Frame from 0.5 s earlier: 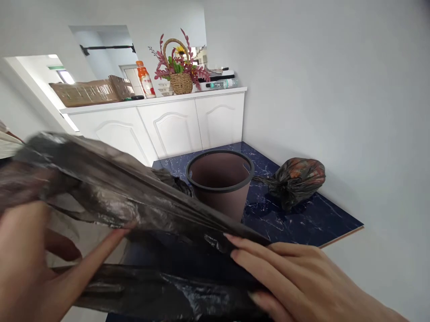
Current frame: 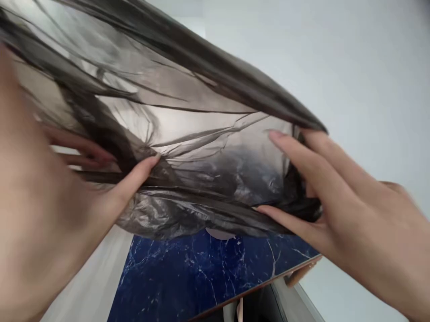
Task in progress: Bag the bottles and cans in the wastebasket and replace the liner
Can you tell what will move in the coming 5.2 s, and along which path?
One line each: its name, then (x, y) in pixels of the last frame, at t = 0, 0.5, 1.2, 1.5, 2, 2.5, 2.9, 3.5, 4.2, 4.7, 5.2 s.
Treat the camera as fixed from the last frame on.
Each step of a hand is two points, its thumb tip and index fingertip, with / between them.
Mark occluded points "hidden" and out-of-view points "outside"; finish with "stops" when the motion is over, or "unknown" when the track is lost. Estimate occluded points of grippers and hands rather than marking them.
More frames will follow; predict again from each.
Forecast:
mauve plastic wastebasket: (222, 233) (222, 233) (222, 233) (222, 233) (222, 233) (222, 233) (222, 233) (222, 233) (222, 233) (222, 233) (206, 196)
new black bin liner: (181, 134) (251, 118) (209, 156) (213, 160) (215, 169) (218, 169) (219, 176) (218, 180) (219, 193) (219, 193) (217, 188)
right hand: (275, 199)/(272, 138) (278, 178)/(285, 108) (218, 177)/(209, 170) (222, 194)/(201, 189) (215, 185)/(204, 166) (216, 151)/(218, 151) (234, 154)/(238, 164) (256, 192)/(258, 194) (261, 183)/(255, 177) (235, 204)/(230, 178) (224, 201)/(236, 193)

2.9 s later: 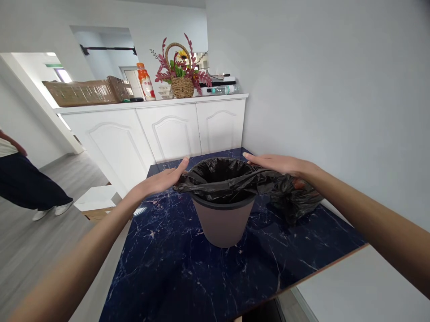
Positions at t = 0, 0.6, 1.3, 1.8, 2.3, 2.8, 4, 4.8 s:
mauve plastic wastebasket: (223, 214) (223, 214) (223, 214) (223, 214) (219, 213) (246, 176) (262, 171) (262, 171)
new black bin liner: (224, 179) (225, 186) (225, 201) (225, 201) (223, 195) (253, 161) (269, 154) (269, 154)
left hand: (188, 162)/(193, 169) (184, 207)/(182, 209) (186, 216)/(175, 194) (197, 213)/(196, 187) (176, 200)/(180, 202) (179, 201)/(183, 203) (191, 207)/(192, 212) (199, 214)/(199, 222)
right hand: (244, 155)/(244, 166) (272, 203)/(275, 206) (279, 192)/(271, 185) (243, 214)/(239, 183) (230, 211)/(245, 201) (244, 163)/(260, 161) (229, 204)/(225, 203) (232, 204)/(228, 205)

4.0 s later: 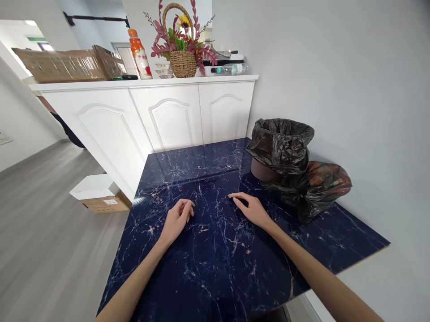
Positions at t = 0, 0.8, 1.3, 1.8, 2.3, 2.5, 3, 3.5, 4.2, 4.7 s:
left hand: (192, 202)/(194, 207) (202, 210)/(201, 217) (213, 229)/(210, 232) (235, 257)/(229, 269) (229, 254)/(224, 270) (229, 251)/(225, 266) (227, 247)/(222, 263) (218, 227)/(206, 238) (211, 216)/(195, 226) (215, 225)/(200, 234)
right hand: (235, 200)/(229, 198) (238, 199)/(233, 200) (240, 198)/(236, 200) (241, 196)/(237, 198) (242, 196)/(238, 198) (242, 196)/(238, 199) (243, 196)/(239, 198) (244, 195)/(240, 197) (263, 215)/(257, 216) (304, 200)/(304, 187)

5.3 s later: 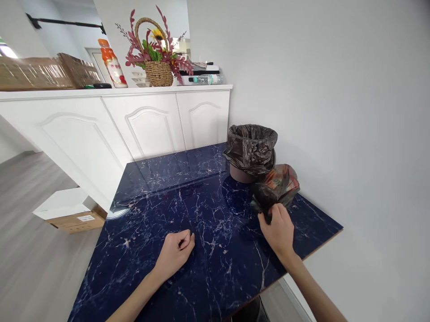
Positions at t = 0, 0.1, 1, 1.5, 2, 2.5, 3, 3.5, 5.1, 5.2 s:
used black trash bag: (277, 188) (268, 193) (191, 201) (192, 199) (191, 199) (187, 203) (185, 209) (183, 212) (175, 236) (175, 236)
clear bottle with teal cap: hidden hidden hidden hidden hidden (191, 223) (191, 223) hidden hidden (90, 198)
left hand: (193, 235)/(178, 246) (194, 236)/(179, 248) (184, 228)/(186, 227) (172, 220)/(170, 221) (182, 224)/(180, 220) (151, 216)/(145, 214) (135, 208)/(141, 205) (166, 224)/(168, 217) unknown
right hand: (262, 210)/(266, 212) (252, 216)/(257, 221) (194, 231)/(193, 223) (206, 215)/(206, 216) (201, 223)/(198, 218) (209, 216)/(207, 212) (203, 228)/(200, 235) (206, 237)/(199, 231) (204, 236)/(196, 227) (204, 236)/(197, 227)

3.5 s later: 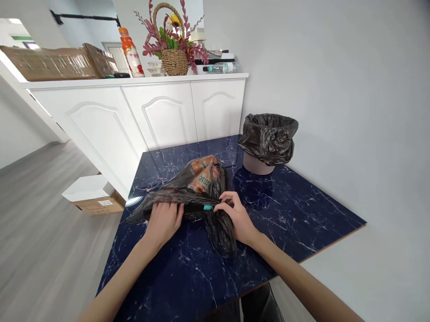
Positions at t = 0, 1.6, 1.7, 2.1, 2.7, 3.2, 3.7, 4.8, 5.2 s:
used black trash bag: (198, 194) (192, 214) (192, 214) (192, 215) (193, 214) (200, 201) (203, 198) (193, 207) (192, 208)
clear bottle with teal cap: hidden hidden (116, 174) (129, 189) stops
orange soda can: hidden hidden hidden hidden hidden hidden (191, 200) (116, 219) (122, 216)
right hand: (221, 218)/(214, 212) (219, 217)/(212, 207) (219, 216)/(213, 208) (219, 216)/(213, 208) (220, 215)/(212, 207) (218, 212)/(216, 197) (216, 209)/(214, 206) (223, 207)/(216, 209) (223, 206)/(217, 209)

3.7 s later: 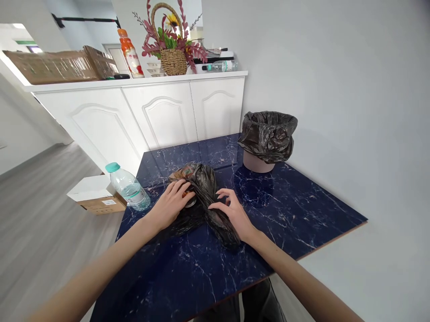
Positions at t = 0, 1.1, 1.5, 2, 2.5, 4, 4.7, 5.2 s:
used black trash bag: (202, 197) (192, 206) (191, 206) (197, 200) (202, 203) (208, 214) (209, 214) (215, 210)
orange soda can: (190, 199) (117, 217) (123, 215) (119, 217) stops
clear bottle with teal cap: hidden (207, 200) (207, 200) (207, 200) (204, 203) hidden hidden (99, 234)
left hand: (176, 205)/(194, 196) (125, 217)/(109, 220) (131, 213)/(113, 211) (188, 228)/(194, 218) (207, 209)/(201, 201) unknown
right hand: (215, 207)/(212, 204) (221, 205)/(215, 207) (222, 204)/(216, 207) (225, 204)/(222, 202) (225, 202)/(224, 203) (246, 194)/(244, 195) stops

